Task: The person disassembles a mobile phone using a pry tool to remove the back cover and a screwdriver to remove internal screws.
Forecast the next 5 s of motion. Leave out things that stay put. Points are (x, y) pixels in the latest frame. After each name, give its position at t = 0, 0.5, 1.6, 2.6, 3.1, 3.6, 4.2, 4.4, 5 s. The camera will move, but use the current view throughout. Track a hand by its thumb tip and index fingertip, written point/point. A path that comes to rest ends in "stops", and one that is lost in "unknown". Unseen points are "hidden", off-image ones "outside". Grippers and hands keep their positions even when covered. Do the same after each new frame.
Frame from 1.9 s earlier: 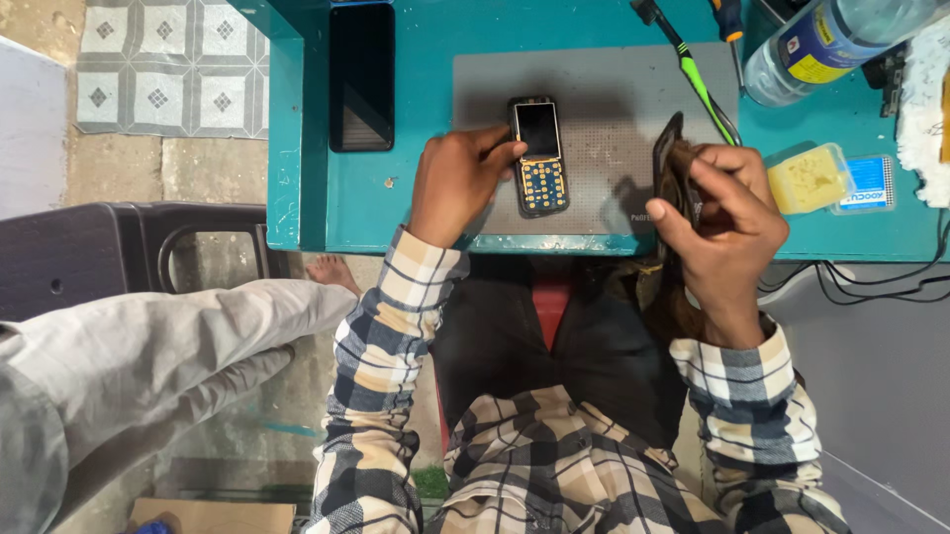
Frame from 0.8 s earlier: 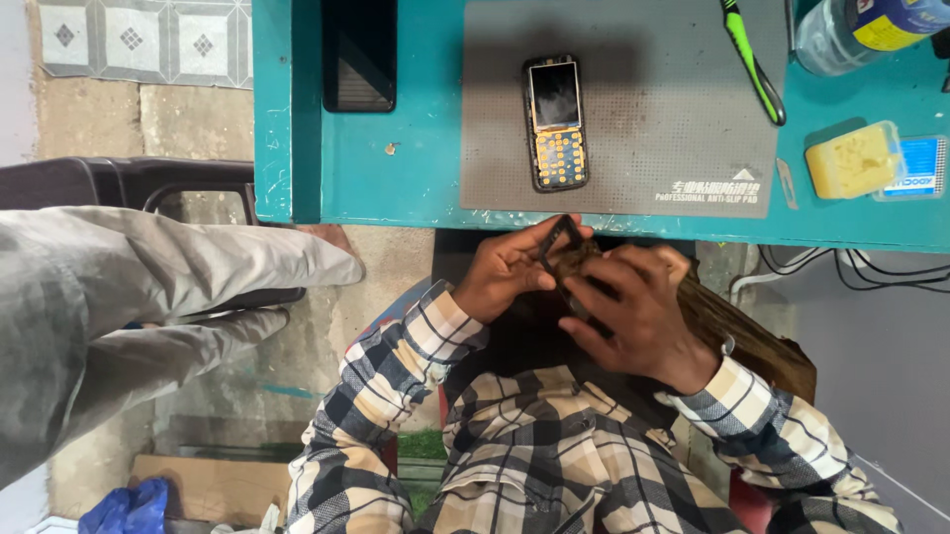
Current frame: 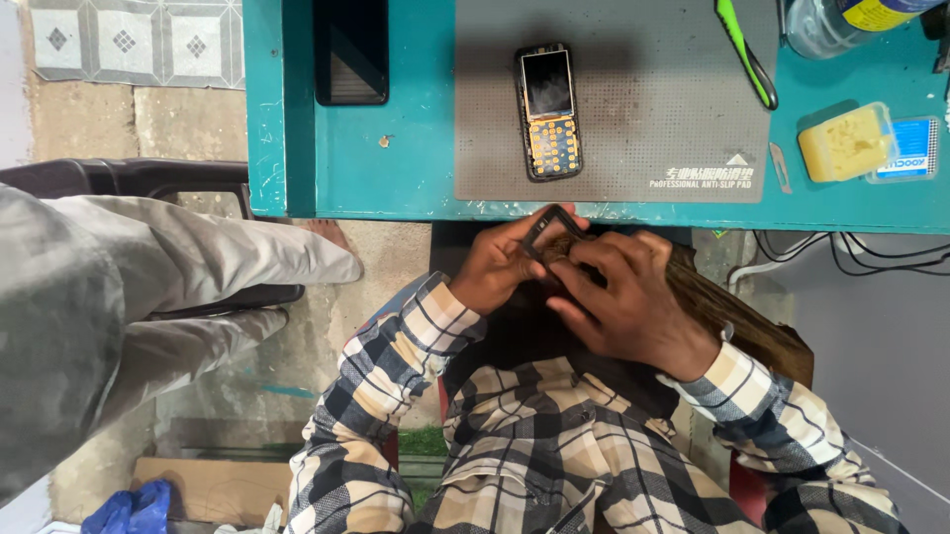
dark brown cloth: (715, 309) (730, 317) (730, 322) (723, 313) (715, 311) (626, 269) (684, 283) (680, 274) (927, 331)
left hand: (545, 271)/(570, 204) (530, 256)/(552, 192) (537, 264)/(551, 194) (547, 270)/(570, 210) (541, 268)/(555, 196) (515, 255)/(531, 183) (516, 263)/(539, 190) (511, 264)/(531, 188) (502, 259)/(526, 185)
right hand: (553, 308)/(555, 269) (555, 284)/(576, 242) (570, 259)/(571, 236) (563, 294)/(556, 261) (567, 290)/(555, 261) (658, 262)/(622, 235) (710, 339)/(717, 269) (721, 333)/(720, 300) (837, 424)/(848, 400)

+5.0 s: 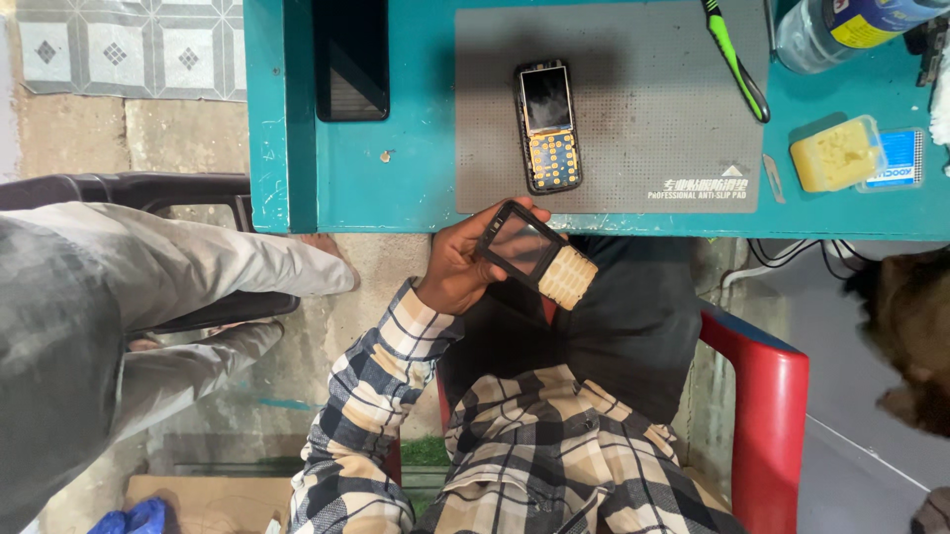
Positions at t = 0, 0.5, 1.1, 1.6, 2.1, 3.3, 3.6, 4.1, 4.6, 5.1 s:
black phone front cover with keypad: (537, 255) (531, 262) (520, 256) (517, 244) (519, 245) (509, 240) (510, 239) (523, 243) stops
dark brown cloth: (908, 334) (804, 485) hidden hidden hidden hidden hidden hidden hidden hidden
green and black toothbrush: (726, 46) (726, 46) (713, 29) (656, 143) (647, 221) (663, 207) (656, 199) (651, 152) (687, 151) (684, 154)
left hand: (502, 271)/(524, 198) (500, 279)/(521, 204) (488, 269)/(519, 197) (484, 255)/(511, 184) (482, 257)/(508, 183) (469, 251)/(492, 178) (473, 253)/(494, 179) (490, 253)/(515, 183) (491, 254)/(513, 184) (487, 247)/(509, 181)
right hand: (826, 425)/(835, 402) (840, 457)/(849, 436) (721, 71)/(731, 23) (664, 157)/(657, 129) (639, 225)/(598, 223) (650, 210)/(620, 206) (647, 205)/(608, 199) (641, 158)/(614, 148) (656, 149)/(639, 139) (643, 158)/(631, 151)

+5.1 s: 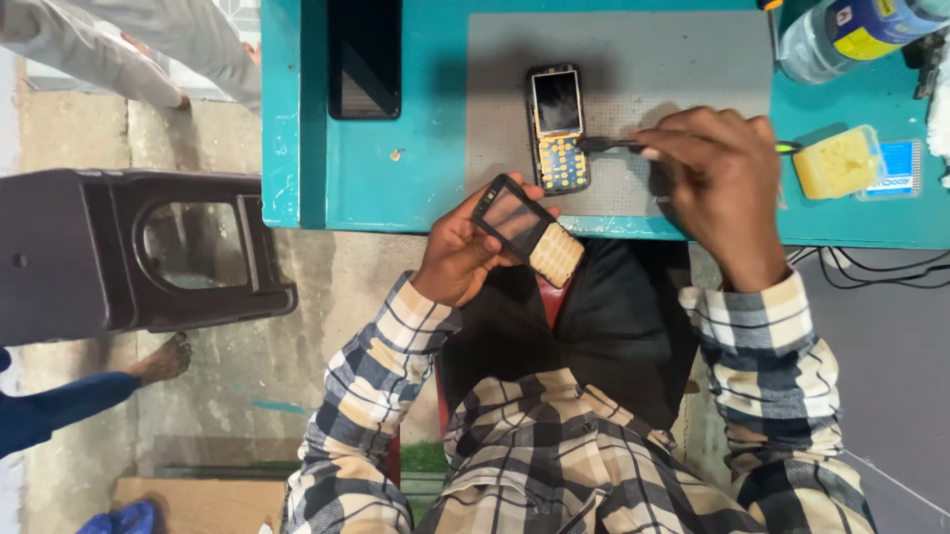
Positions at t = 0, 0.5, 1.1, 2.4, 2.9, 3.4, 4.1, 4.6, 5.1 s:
black phone front cover with keypad: (528, 230) (522, 232) (526, 231) (547, 235) stops
green and black toothbrush: (690, 145) (684, 184) (644, 156) (628, 167) (615, 178) (669, 135) (658, 156) (631, 192) (630, 187)
left hand: (495, 236)/(516, 173) (494, 239)/(512, 172) (503, 237)/(513, 172) (514, 228)/(557, 179) (517, 227)/(561, 184) (515, 227)/(560, 182) (515, 227)/(554, 176) (506, 225)/(550, 176) (508, 232)/(552, 178)
right hand: (649, 150)/(638, 143) (663, 198)/(631, 178) (613, 166)/(585, 148) (632, 190)/(580, 168) (613, 203)/(573, 191) (659, 155)/(614, 130) (656, 171)/(603, 162) (635, 221)/(581, 202) (637, 213)/(582, 202)

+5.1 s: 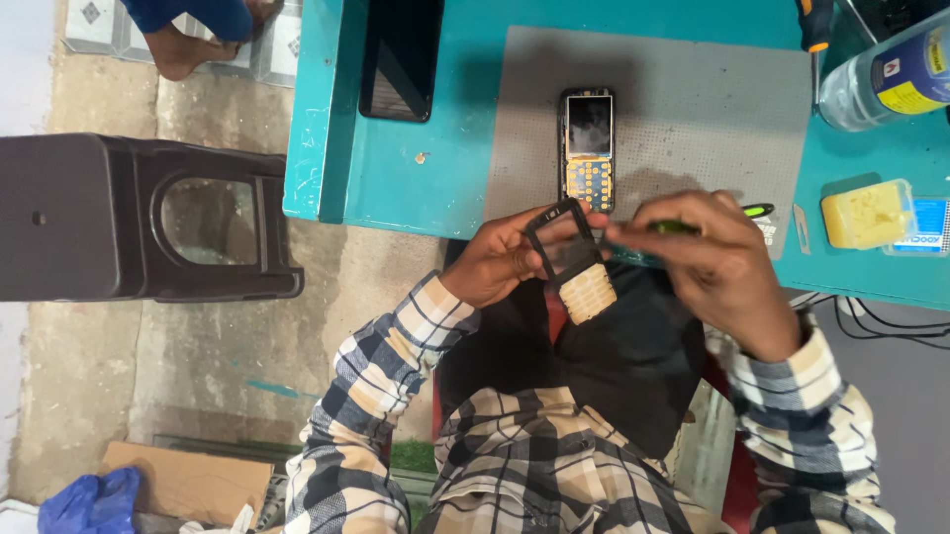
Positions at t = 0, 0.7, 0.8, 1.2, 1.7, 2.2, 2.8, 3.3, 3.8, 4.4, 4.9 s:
keypad phone body with exposed circuit board: (588, 150) (588, 150) (588, 150) (588, 150) (588, 150) (591, 152) (588, 154) (597, 155) (591, 181) stops
black phone front cover with keypad: (572, 261) (567, 243) (577, 240) (610, 238) (595, 148) (599, 146) (592, 147) (597, 150) (591, 178) stops
green and black toothbrush: (668, 227) (826, 158) stops
left hand: (538, 255)/(584, 204) (535, 240)/(552, 158) (535, 239)/(559, 154) (561, 240)/(585, 154) (505, 168)/(518, 117) (510, 170)/(522, 118) (526, 168)/(537, 125) (554, 152)/(573, 129) (565, 171)/(582, 151) (564, 183)/(580, 163) (568, 185)/(584, 166)
right hand: (667, 249)/(615, 234) (739, 181)/(737, 162) (669, 219)/(639, 220) (667, 237)/(602, 224) (581, 174)/(629, 120) (569, 175)/(624, 145) (567, 183)/(608, 151) (585, 191)/(618, 160) (600, 210)/(619, 159) (623, 197)/(618, 175) (620, 191)/(622, 166)

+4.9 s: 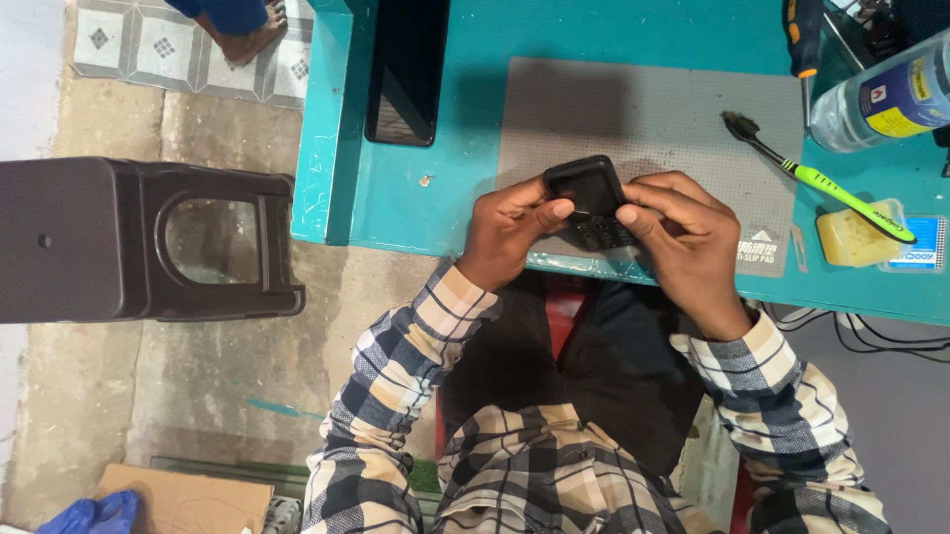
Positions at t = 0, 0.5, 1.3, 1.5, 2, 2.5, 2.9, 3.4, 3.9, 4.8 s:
keypad phone body with exposed circuit board: (591, 205) (603, 236) (605, 242) (598, 234) (622, 193) (628, 185) (634, 179) (639, 189) (620, 206) (632, 205)
black phone front cover with keypad: (591, 203) (603, 241) (606, 247) (597, 241) (622, 195) (624, 190) (627, 180) (630, 190) (610, 210) (626, 210)
left hand: (567, 205)/(582, 186) (560, 235)/(601, 205) (565, 236)/(598, 211) (562, 235)/(595, 204) (581, 203)/(590, 176) (582, 193)/(595, 170) (565, 172)/(582, 153) (584, 192)/(589, 158) (557, 193)/(590, 181) (596, 211)/(607, 181)
right hand: (618, 211)/(620, 187) (617, 244)/(634, 208) (593, 265)/(613, 219) (587, 256)/(609, 227) (688, 191)/(682, 173) (664, 189)/(671, 177) (691, 179)/(692, 165) (665, 197)/(672, 180) (604, 221)/(624, 188) (636, 234)/(659, 187)

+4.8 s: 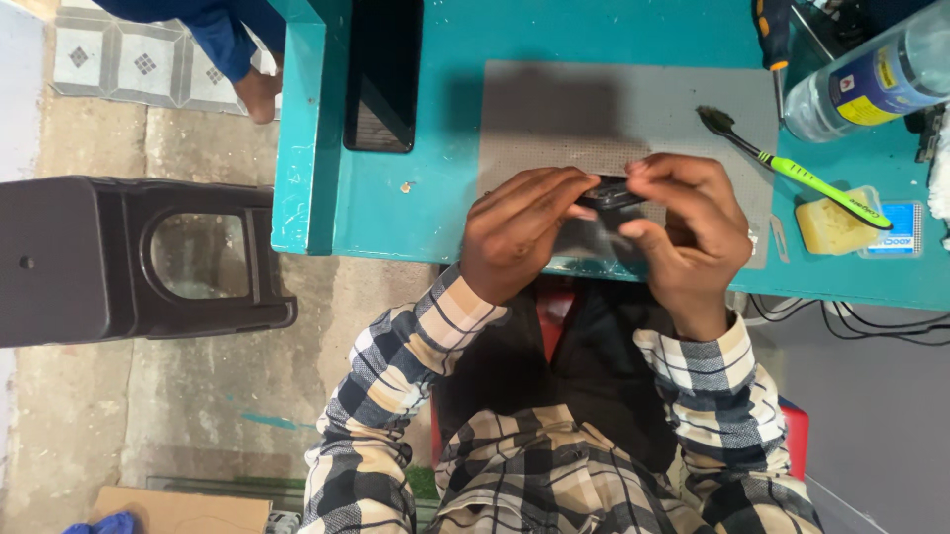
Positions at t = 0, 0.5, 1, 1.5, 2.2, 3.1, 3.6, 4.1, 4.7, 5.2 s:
keypad phone body with exposed circuit board: (609, 196) (605, 204) (613, 201) (615, 174) (609, 182) (601, 179) (595, 187) (604, 185) (605, 191) (619, 188)
black phone front cover with keypad: (609, 203) (605, 211) (613, 209) (615, 178) (609, 194) (601, 184) (595, 192) (604, 191) (605, 200) (619, 194)
left hand: (580, 206)/(588, 176) (568, 206)/(593, 186) (565, 201)/(591, 186) (572, 185)/(583, 156) (585, 198)/(591, 176) (560, 183)/(582, 160) (562, 190)/(584, 168) (573, 194)/(584, 168) (574, 201)/(593, 180) (583, 197)/(594, 171)
right hand: (618, 226)/(638, 179) (600, 212)/(620, 198) (624, 207)/(640, 181) (678, 178)/(673, 149) (617, 200)/(631, 180) (601, 210)/(629, 171) (594, 193)/(610, 172) (621, 204)/(632, 168) (619, 194)/(624, 188) (643, 203)/(652, 171)

